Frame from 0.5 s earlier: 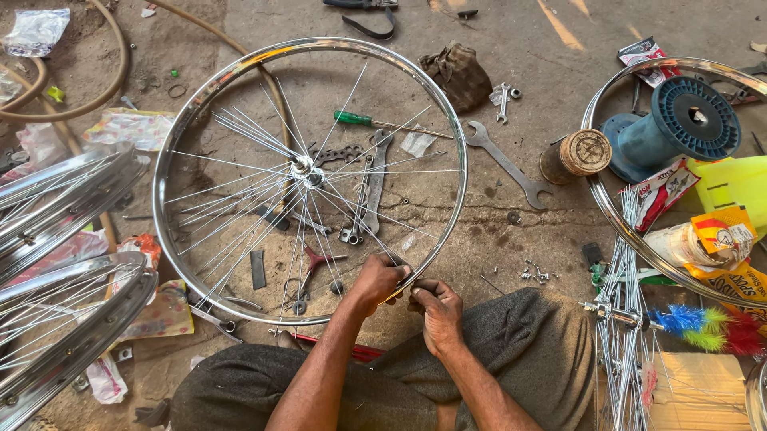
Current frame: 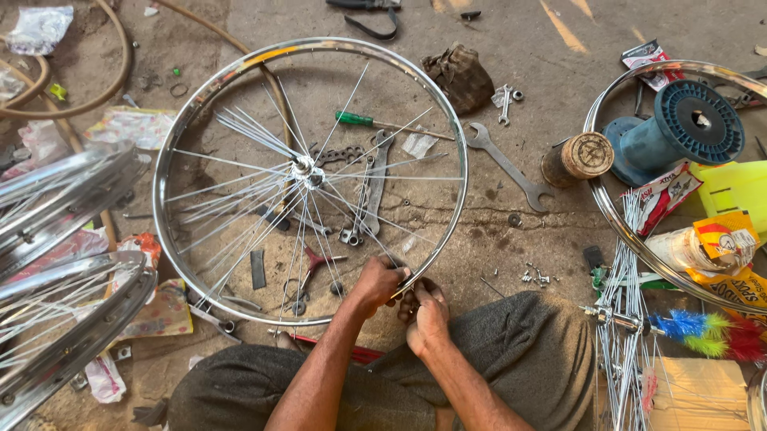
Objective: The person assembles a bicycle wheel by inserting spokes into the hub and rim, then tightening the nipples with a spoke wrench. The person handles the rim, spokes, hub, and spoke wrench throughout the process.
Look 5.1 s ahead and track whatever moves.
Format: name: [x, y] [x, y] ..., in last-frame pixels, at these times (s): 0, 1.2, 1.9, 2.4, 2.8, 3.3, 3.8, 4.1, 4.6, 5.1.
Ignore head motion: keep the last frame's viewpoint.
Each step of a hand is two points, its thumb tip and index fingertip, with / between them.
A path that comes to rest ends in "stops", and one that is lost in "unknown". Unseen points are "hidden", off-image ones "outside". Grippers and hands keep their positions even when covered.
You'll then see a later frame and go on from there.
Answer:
left hand: [408, 267]/[409, 276] [407, 269]/[406, 278] [396, 277]/[396, 284] [343, 262]/[330, 231] [361, 255]/[343, 240] [357, 247]/[338, 236] [356, 254]/[350, 240] [359, 240]/[348, 227] [396, 266]/[390, 257] [369, 286]/[364, 282]
right hand: [417, 286]/[414, 280] [418, 285]/[411, 282] [425, 280]/[425, 273] [423, 272]/[427, 258] [425, 276]/[424, 262] [417, 270]/[414, 269] [398, 272]/[397, 271] [395, 278]/[395, 277] [394, 287]/[392, 287] [409, 272]/[409, 276]

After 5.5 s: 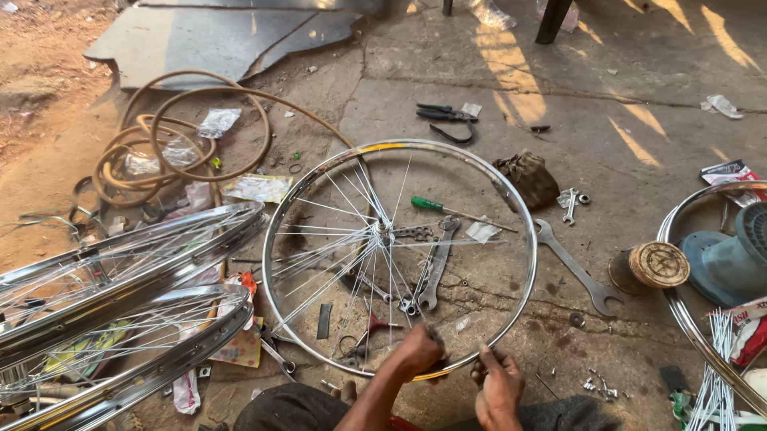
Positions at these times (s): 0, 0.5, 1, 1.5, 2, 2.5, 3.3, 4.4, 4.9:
left hand: [449, 347]/[446, 352] [461, 342]/[458, 357] [452, 351]/[446, 351] [454, 351]/[446, 350] [456, 349]/[449, 351] [455, 352]/[448, 352] [460, 348]/[453, 347] [459, 343]/[452, 340] [465, 340]/[458, 340]
right hand: [483, 349]/[485, 351] [502, 372]/[501, 360] [495, 362]/[492, 350] [495, 361]/[493, 352] [493, 361]/[491, 354] [492, 360]/[492, 354] [472, 381]/[476, 374] [458, 365]/[463, 366] [464, 367]/[466, 367]

